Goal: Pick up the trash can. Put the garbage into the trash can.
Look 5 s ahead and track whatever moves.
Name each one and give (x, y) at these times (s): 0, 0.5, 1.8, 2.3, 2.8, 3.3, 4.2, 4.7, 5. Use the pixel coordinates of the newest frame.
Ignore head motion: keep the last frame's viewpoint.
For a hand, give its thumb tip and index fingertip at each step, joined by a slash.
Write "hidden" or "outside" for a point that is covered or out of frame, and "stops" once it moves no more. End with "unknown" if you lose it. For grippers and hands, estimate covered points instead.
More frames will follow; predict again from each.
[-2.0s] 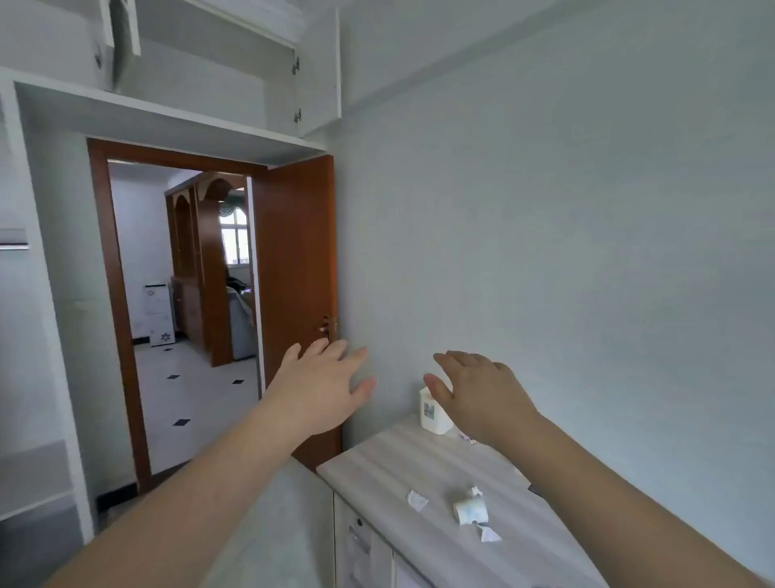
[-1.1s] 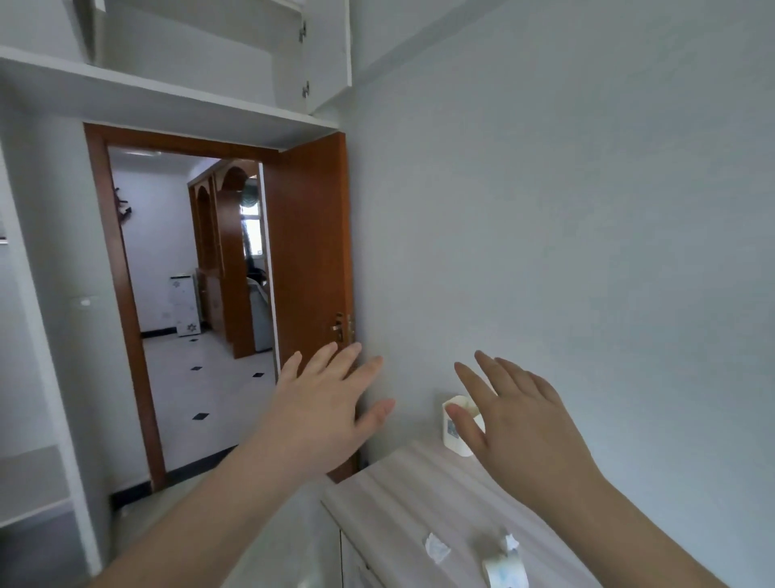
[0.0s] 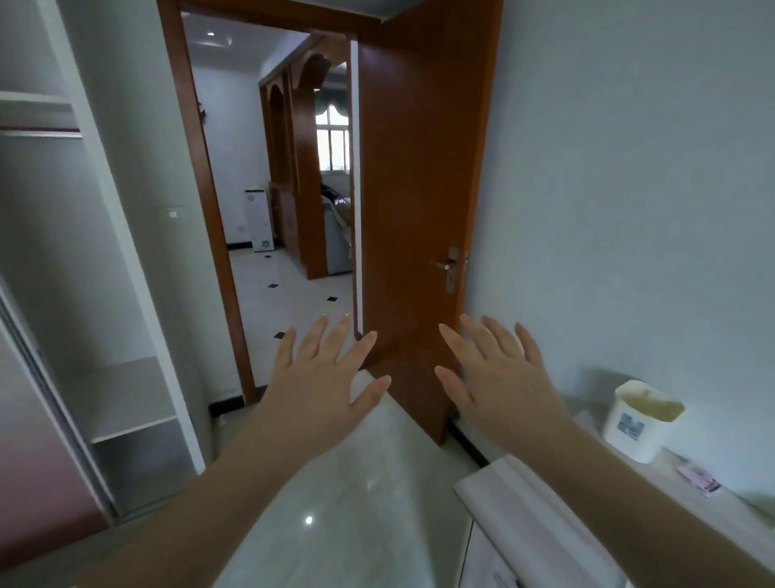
small cream trash can: (641, 421) (641, 421) (641, 421) (641, 421) (641, 421) (641, 421) (641, 420) (609, 422) (603, 401)
left hand: (389, 373)/(375, 321) (438, 310)/(428, 287) (461, 284)/(470, 274) (531, 305)/(544, 298) (579, 345)/(601, 343) (600, 372)/(621, 375) (621, 381)/(634, 391) (620, 351)/(606, 377) (609, 357)/(608, 376)
right hand: (438, 363)/(445, 325) (470, 318)/(476, 303) (478, 293)/(493, 285) (549, 314)/(567, 312) (593, 348)/(618, 353) (616, 373)/(643, 384) (628, 416)/(637, 426) (595, 406)/(606, 413) (592, 398)/(604, 402)

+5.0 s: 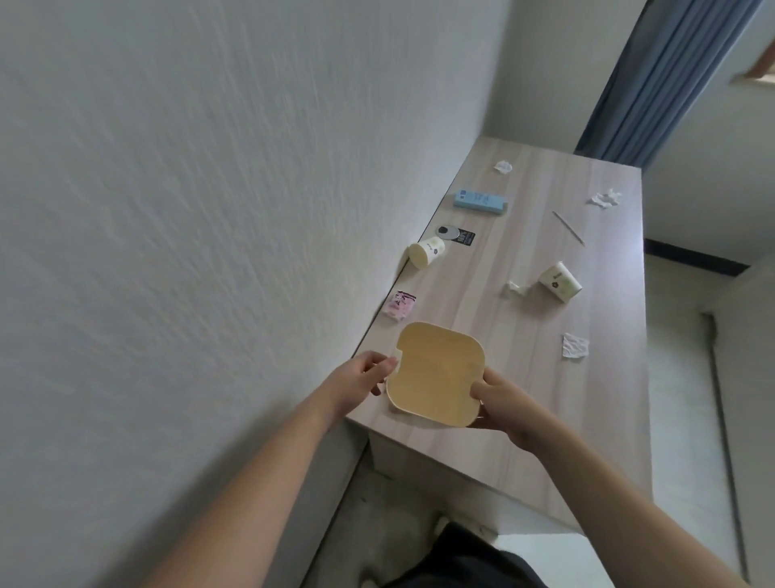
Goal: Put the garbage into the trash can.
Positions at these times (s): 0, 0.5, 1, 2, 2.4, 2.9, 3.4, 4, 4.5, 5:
small cream trash can: (435, 375) (405, 343) (397, 352) (386, 372) (398, 383) (479, 424) (583, 468) outside outside outside
pink and black wrapper: (400, 306) (400, 306) (394, 307) (447, 343) (446, 374) (484, 456) (552, 490) outside outside outside
left hand: (398, 357)/(395, 367) (380, 328)/(374, 345) (373, 341)/(370, 355) (361, 367)/(355, 378) (370, 377)/(362, 389) (452, 419)/(436, 422) (567, 452)/(541, 446) outside outside outside
right hand: (466, 385)/(452, 370) (454, 300)/(439, 312) (401, 302)/(397, 292) (447, 347)/(449, 350) (437, 380)/(434, 369) (496, 451)/(491, 436) (672, 516)/(668, 499) outside outside outside

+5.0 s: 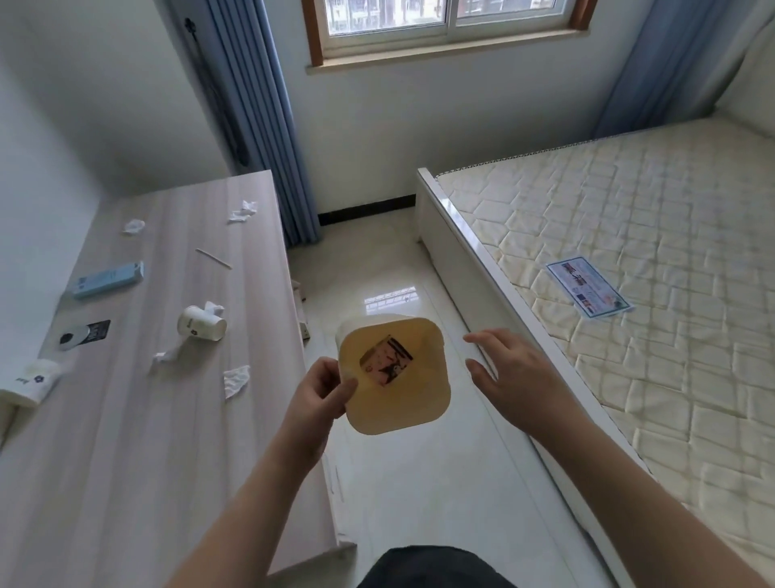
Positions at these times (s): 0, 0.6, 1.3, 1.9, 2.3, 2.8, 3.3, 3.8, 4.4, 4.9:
small cream trash can: (394, 375) (363, 306) (277, 326) (161, 426) (158, 422) (149, 415) (152, 406) (157, 406) (160, 402) (162, 365)
pink and black wrapper: (386, 360) (363, 315) (300, 333) (186, 425) (177, 427) (173, 409) (175, 399) (178, 400) (180, 396) (183, 364)
flat crumpled white tissue: (236, 381) (236, 381) (236, 381) (236, 381) (236, 381) (236, 381) (255, 378) hidden hidden hidden
small twisted white tissue: (163, 356) (163, 356) (163, 356) (163, 356) (163, 356) (163, 356) (163, 356) (161, 359) (158, 362) (179, 298)
left hand: (362, 380)/(353, 378) (339, 312)/(334, 323) (257, 347)/(259, 353) (131, 459)/(139, 472) (134, 454)/(146, 464) (135, 452)/(145, 449) (147, 437)/(152, 432) (155, 436)/(159, 434) (160, 429)/(168, 428) (158, 393)/(162, 393)
right hand: (471, 362)/(468, 338) (428, 292)/(421, 272) (351, 289)/(331, 264) (239, 343)/(205, 330) (232, 382)/(205, 382) (232, 364)/(226, 376) (258, 362)/(238, 378) (156, 347)/(156, 354) (153, 349)/(151, 356) (182, 294)/(177, 294)

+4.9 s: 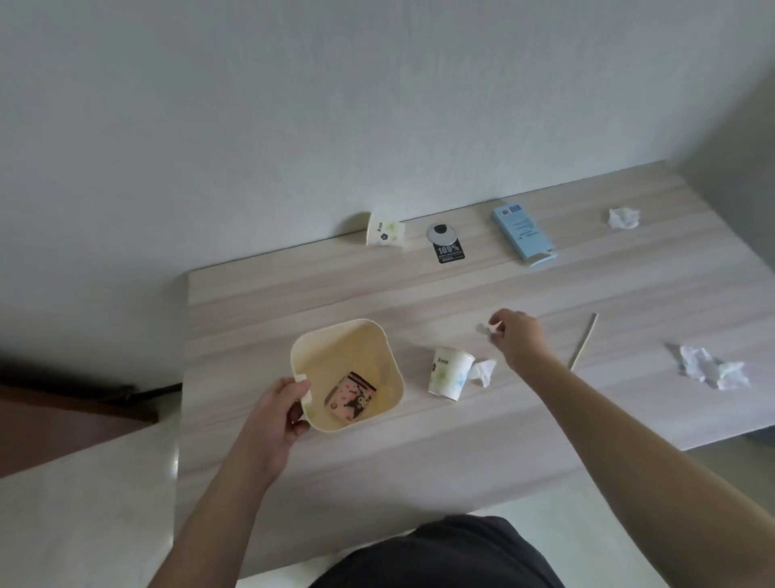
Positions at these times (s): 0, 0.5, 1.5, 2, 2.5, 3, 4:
small cream trash can: (348, 375) (337, 380) (286, 406) (293, 427) (334, 402) (362, 393) (400, 388)
pink and black wrapper: (350, 398) (339, 404) (303, 425) (281, 438) (332, 409) (364, 402) (393, 397)
flat crumpled white tissue: hidden hidden (242, 449) (242, 474) (310, 436) (358, 419) (390, 417)
white printed paper cup: (449, 373) (449, 373) (449, 373) (449, 373) (449, 373) (448, 378) (430, 346)
left hand: (307, 387)/(304, 394) (296, 392)/(293, 397) (251, 420)/(248, 419) (252, 428)/(254, 426) (289, 410)/(293, 408) (320, 405)/(322, 407) (369, 392)/(363, 394)
right hand: (491, 335)/(493, 326) (486, 385)/(485, 380) (281, 434)/(273, 421) (346, 399)/(338, 393) (451, 380)/(472, 348) (458, 358)/(461, 353) (449, 370)/(455, 373)

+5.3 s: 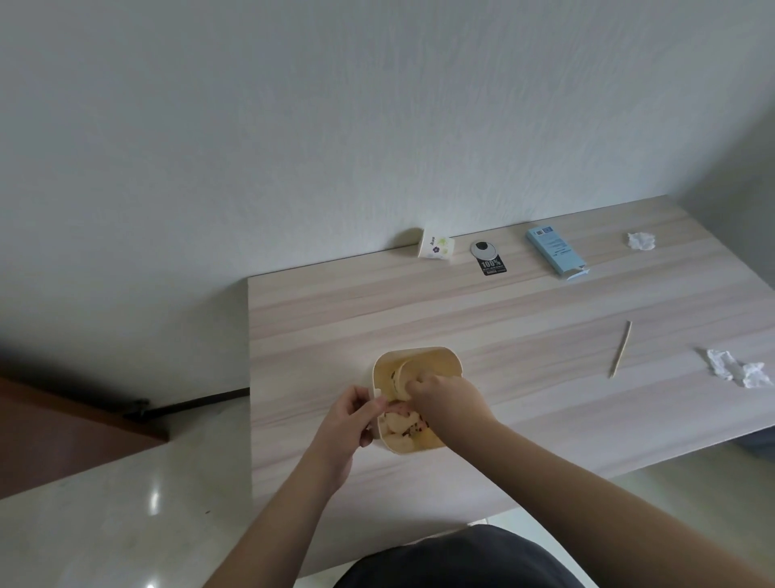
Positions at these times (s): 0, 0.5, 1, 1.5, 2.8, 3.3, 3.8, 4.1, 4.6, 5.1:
small cream trash can: (414, 398) (411, 370) (414, 309) (418, 297) (458, 324) (453, 361) (431, 377) (431, 380) (446, 391) (522, 387)
pink and black wrapper: (400, 415) (401, 394) (415, 330) (422, 310) (459, 341) (442, 387) (433, 406) (426, 409) (433, 419) (505, 415)
flat crumpled white tissue: (396, 426) (395, 401) (408, 335) (417, 316) (453, 347) hidden hidden hidden hidden (496, 418)
white printed paper cup: (413, 377) (411, 354) (420, 291) (421, 274) (466, 302) (452, 345) (437, 362) (426, 373) (441, 385) (537, 386)
white printed paper cup: (436, 246) (436, 246) (436, 246) (433, 242) (509, 253) (483, 314) (449, 369) (442, 363) (450, 373) (521, 374)
left hand: (388, 401)/(377, 409) (378, 375)/(371, 381) (383, 317)/(379, 324) (397, 308)/(389, 318) (431, 332)/(421, 341) (421, 361)/(415, 366) (412, 370)/(404, 379) (407, 375)/(400, 385) (415, 387)/(407, 391) (484, 378)/(474, 385)
right hand: (414, 399)/(421, 395) (451, 349)/(449, 320) (469, 259)/(464, 235) (445, 252)/(440, 229) (517, 242)/(497, 220) (480, 328)/(478, 268) (446, 399)/(435, 340) (444, 387)/(439, 335) (458, 396)/(470, 330) (580, 374)/(588, 340)

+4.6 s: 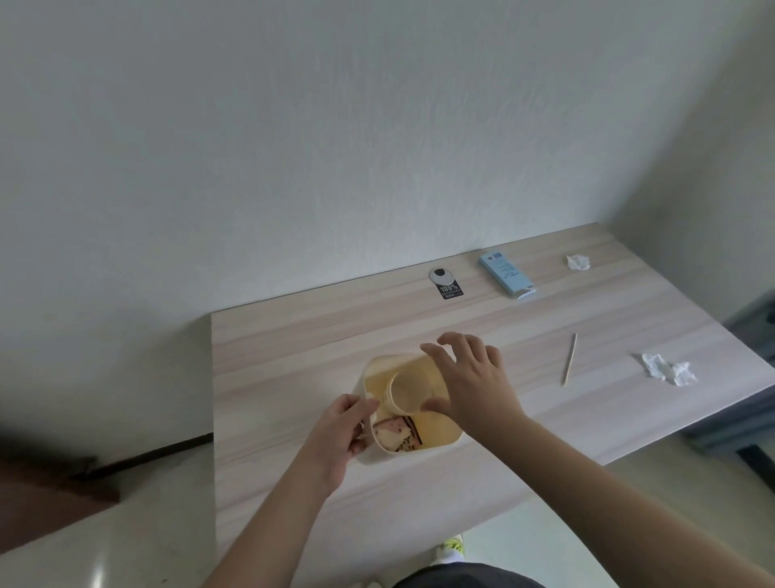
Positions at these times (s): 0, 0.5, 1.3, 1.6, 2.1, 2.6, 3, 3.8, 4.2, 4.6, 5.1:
small cream trash can: (408, 405) (478, 395) (560, 341) (552, 340) (550, 341) (559, 343) (543, 346) (546, 365) (591, 370) (689, 393) (763, 415)
pink and black wrapper: (397, 433) (464, 424) (561, 361) (555, 360) (553, 361) (561, 364) (533, 363) (535, 379) (576, 382) (677, 411) (762, 441)
flat crumpled white tissue: hidden (456, 427) (554, 364) (549, 363) (548, 366) (556, 368) (528, 367) (531, 382) (570, 384) (668, 412) (753, 440)
white printed paper cup: (400, 395) (477, 389) (563, 333) (552, 331) (550, 333) (559, 336) (539, 336) (548, 351) (592, 356) (693, 382) (772, 409)
white printed paper cup: (412, 388) (480, 384) (564, 330) (552, 329) (549, 331) (559, 333) (540, 333) (553, 348) (596, 353) (699, 380) (774, 406)
thin wooden stick: (569, 359) (569, 359) (569, 359) (569, 359) (570, 362) (590, 344) (588, 336) hidden hidden hidden hidden
left hand: (378, 402)/(371, 408) (443, 390)/(434, 397) (534, 339)/(527, 344) (530, 343)/(521, 348) (529, 344)/(520, 350) (535, 344)/(529, 351) (519, 343)/(507, 352) (521, 361)/(510, 366) (560, 365)/(548, 368) (657, 381)/(640, 382) (732, 402)/(714, 404)
right hand: (419, 408)/(426, 345) (526, 377)/(530, 346) (602, 348)/(588, 329) (591, 353)/(569, 335) (601, 356)/(590, 353) (622, 356)/(614, 354) (620, 343)/(617, 337) (576, 378)/(563, 372) (668, 387)/(661, 369) outside outside

